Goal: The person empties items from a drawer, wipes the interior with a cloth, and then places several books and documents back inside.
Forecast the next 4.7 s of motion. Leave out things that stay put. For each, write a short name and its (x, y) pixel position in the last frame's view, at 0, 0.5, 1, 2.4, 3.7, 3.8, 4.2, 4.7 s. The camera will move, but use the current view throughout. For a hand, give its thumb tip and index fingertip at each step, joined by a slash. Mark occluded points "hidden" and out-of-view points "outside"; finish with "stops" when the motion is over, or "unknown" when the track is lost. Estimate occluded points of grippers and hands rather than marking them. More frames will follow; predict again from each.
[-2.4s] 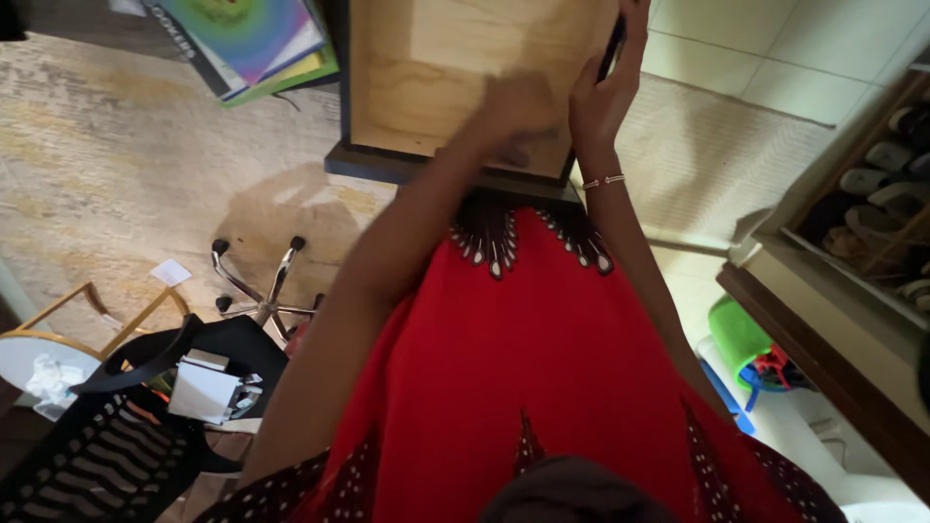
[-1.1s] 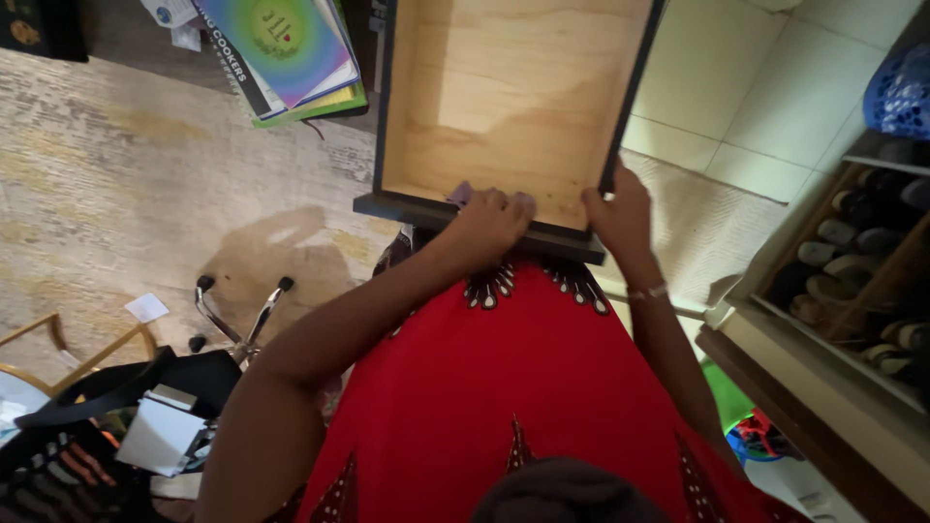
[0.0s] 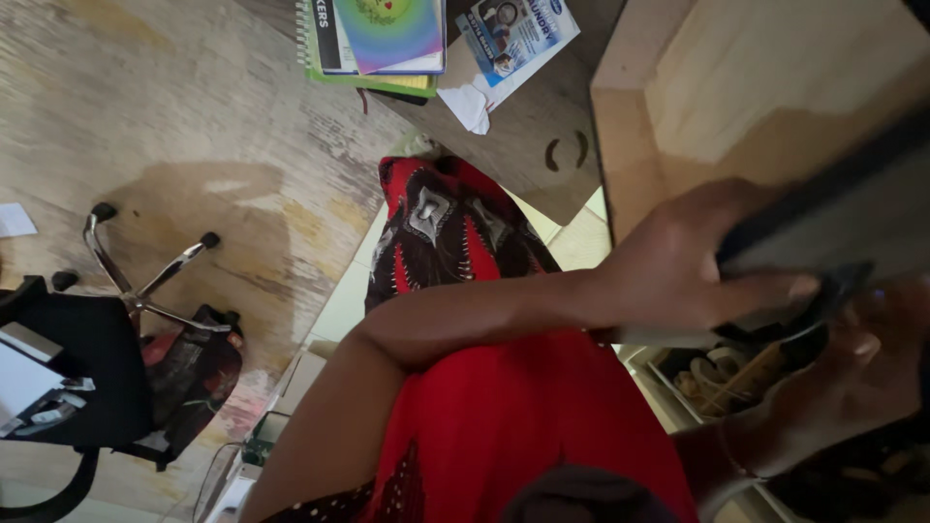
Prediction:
wooden drawer with dark front: (770, 138) (762, 156) (819, 220) (814, 300) (596, 132) (589, 130) (582, 126) (575, 125)
purple cleaning cloth: hidden hidden hidden hidden (592, 229) (588, 229) (591, 211) (610, 164)
left hand: (794, 295)/(794, 197) (763, 98)/(733, 96) (665, 48)/(664, 63) (858, 317)/(839, 248) (652, 271)/(648, 239) (651, 268)/(645, 239) (633, 255)/(643, 222) (671, 170)/(664, 160)
right hand: (769, 282)/(782, 232) (744, 241)/(693, 200) (722, 286)/(761, 260) (813, 319)/(821, 279) (632, 259)/(630, 238) (629, 257)/(624, 238) (639, 256)/(618, 227) (608, 230)/(614, 228)

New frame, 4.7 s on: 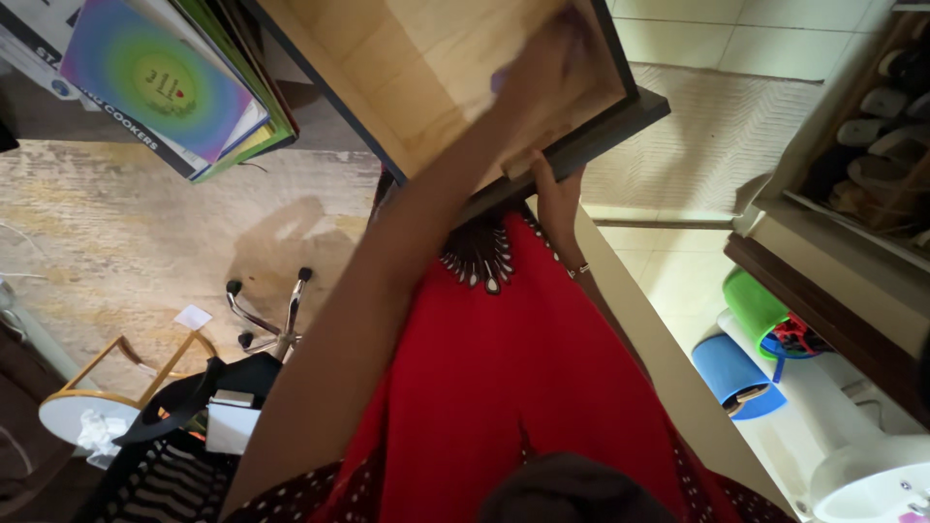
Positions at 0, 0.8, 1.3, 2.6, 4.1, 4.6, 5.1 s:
wooden drawer with dark front: (443, 58) (448, 49) (432, 24) (435, 31) (446, 22) (437, 20) (437, 20)
purple cleaning cloth: (504, 80) (334, 83) (243, 82) hidden (258, 6) stops
left hand: (577, 45)/(572, 30) (409, 148)/(386, 140) (278, 148)/(260, 108) (309, 21)/(210, 9) (325, 104)/(301, 65) (340, 111)/(281, 69) (181, 153)/(142, 133)
right hand: (541, 156)/(558, 141) (535, 159)/(559, 142) (568, 75)/(625, 11) (567, 34)/(578, 5) (537, 115)/(547, 102) (501, 104)/(561, 60) (243, 122)/(242, 65)

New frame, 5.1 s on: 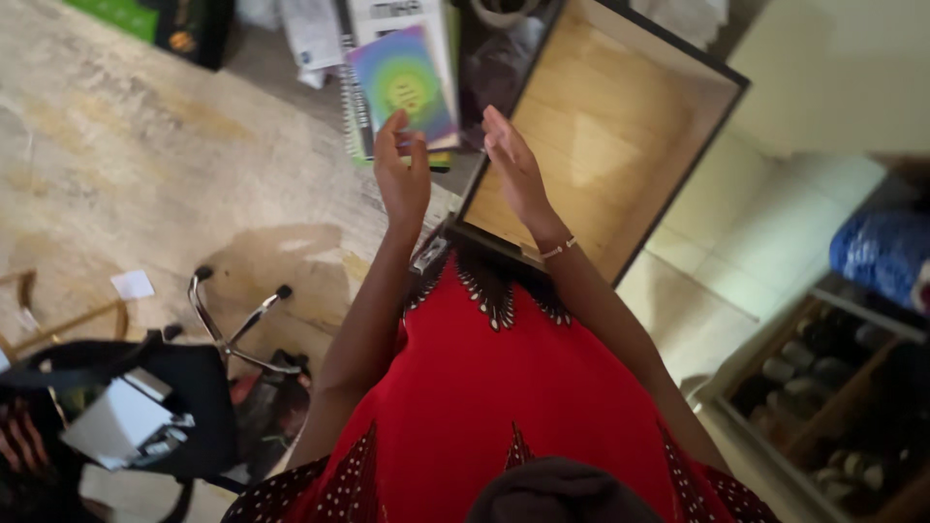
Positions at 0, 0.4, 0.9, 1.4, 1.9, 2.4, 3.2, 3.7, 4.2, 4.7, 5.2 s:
rainbow-cover booklet: (403, 90) (402, 94) (420, 90) (545, 124) (572, 114) (578, 103) (583, 115) (657, 126) stops
white MIKA cooker manual: (389, 20) (400, 51) (407, 48) (561, 82) (586, 80) (587, 74) (574, 95) stops
yellow notepad: (387, 85) (387, 85) (387, 85) (387, 85) (387, 85) (387, 85) (387, 85) (387, 85) (387, 85) (387, 85) (417, 84)
left hand: (423, 138)/(403, 113) (357, 131)/(343, 112) (384, 124)/(352, 95) (503, 138)/(491, 108) (553, 123)/(539, 89) (543, 147)/(543, 107) (570, 126)/(571, 107) (638, 137)/(642, 125) (637, 138)/(641, 102) (495, 122)/(469, 78) (374, 139)/(350, 118)
right hand: (493, 140)/(494, 110) (432, 126)/(447, 88) (447, 124)/(454, 91) (554, 171)/(587, 140) (582, 153)/(608, 129) (576, 138)/(602, 123) (604, 143)/(616, 134) (610, 177)/(664, 158) (615, 169)/(651, 146) (525, 127)/(540, 92) (441, 122)/(456, 92)

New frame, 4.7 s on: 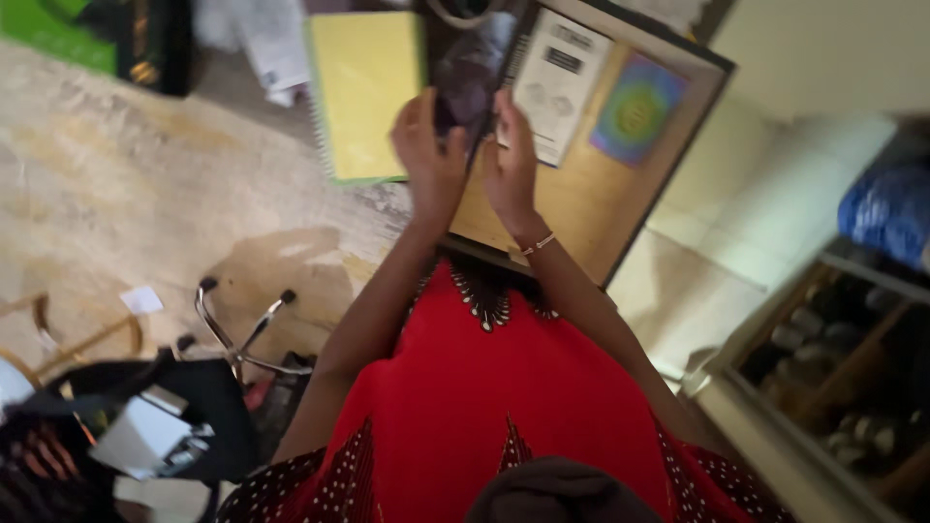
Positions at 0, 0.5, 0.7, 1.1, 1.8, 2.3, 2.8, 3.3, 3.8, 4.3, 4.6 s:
yellow notepad: (366, 96) (388, 90) (391, 87) (400, 97) (613, 144) (618, 126) (625, 114) (636, 120) stops
green STEM spiral notebook: (356, 180) (356, 180) (356, 180) (356, 180) (356, 180) (356, 180) (356, 180) (356, 180) (347, 118) (350, 118) (359, 123)
left hand: (461, 134)/(429, 93) (342, 159)/(314, 141) (348, 156)/(319, 139) (362, 154)/(336, 132) (587, 171)/(586, 141) (607, 155)/(598, 123) (623, 162)/(602, 125) (500, 174)/(493, 143) (327, 171)/(302, 156) (331, 168)/(318, 156) (346, 175)/(332, 165)
right hand: (493, 136)/(505, 100) (410, 134)/(423, 101) (412, 125)/(426, 98) (419, 127)/(426, 106) (629, 187)/(667, 167) (609, 195)/(646, 157) (607, 186)/(637, 157) (508, 166)/(532, 122) (405, 169)/(408, 134) (413, 161)/(407, 133) (420, 162)/(413, 127)

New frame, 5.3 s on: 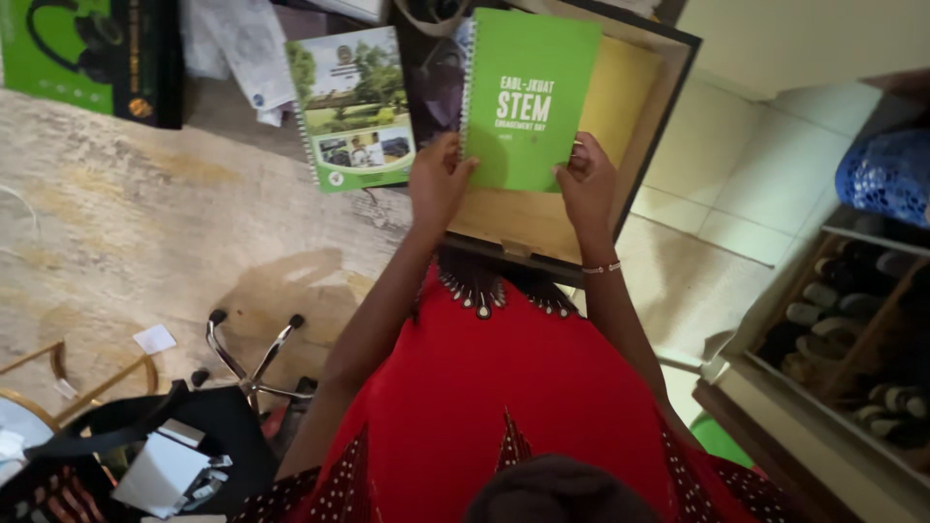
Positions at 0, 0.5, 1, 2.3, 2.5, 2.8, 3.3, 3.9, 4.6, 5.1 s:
green STEM spiral notebook: (526, 102) (539, 98) (533, 93) (535, 85) stops
left hand: (472, 162)/(455, 139) (495, 155)/(483, 116) (494, 142)/(485, 126) (546, 152)/(569, 135) (546, 153)/(572, 133) (543, 151)/(568, 126) (535, 151)/(552, 119) (580, 117)/(584, 62) (584, 123)/(578, 67) (425, 130)/(394, 99)
right hand: (552, 168)/(562, 136) (563, 155)/(573, 130) (560, 144)/(570, 119) (551, 171)/(586, 102) (558, 172)/(584, 107) (566, 157)/(583, 108) (574, 160)/(578, 125) (587, 152)/(608, 65) (589, 155)/(605, 71) (458, 138)/(467, 93)

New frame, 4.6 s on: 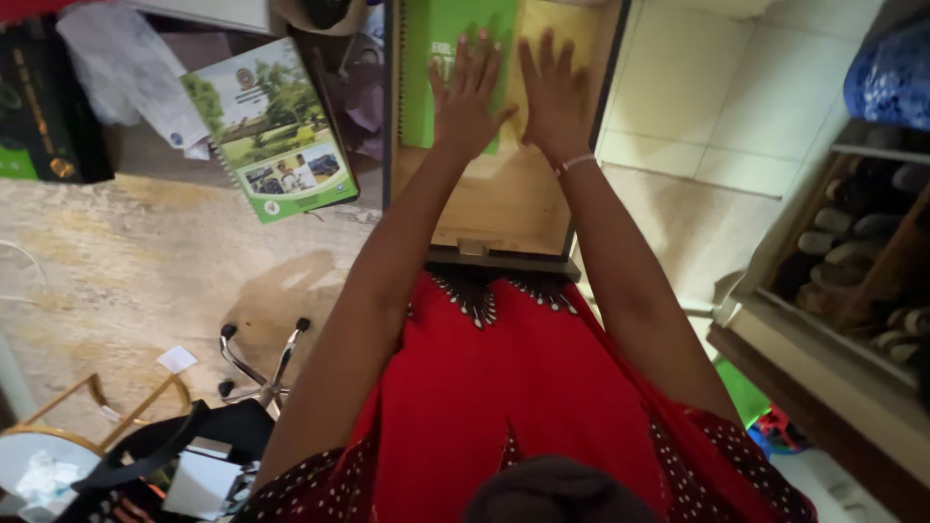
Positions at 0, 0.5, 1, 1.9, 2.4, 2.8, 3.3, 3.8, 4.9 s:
photo-cover spiral notebook: (270, 129) (270, 129) (273, 136) (427, 134) (461, 86) (452, 84) (458, 81) (388, 103) (388, 103)
navy leaf-patterned notebook: hidden hidden hidden (269, 123) (269, 123) (269, 123) (269, 123) (269, 123) (465, 85)
left hand: (514, 107)/(495, 47) (332, 154)/(287, 130) (244, 201)/(220, 197) (381, 185)/(364, 164) (433, 137)/(399, 99) (451, 139)/(425, 103) (450, 141)/(439, 107) (293, 157)/(271, 146) (394, 112)/(383, 86)
right hand: (529, 137)/(527, 44) (371, 155)/(367, 106) (322, 182)/(318, 128) (465, 196)/(465, 157) (494, 134)/(505, 111) (496, 125)/(518, 86) (495, 118)/(519, 76) (364, 137)/(360, 105) (492, 140)/(489, 138)

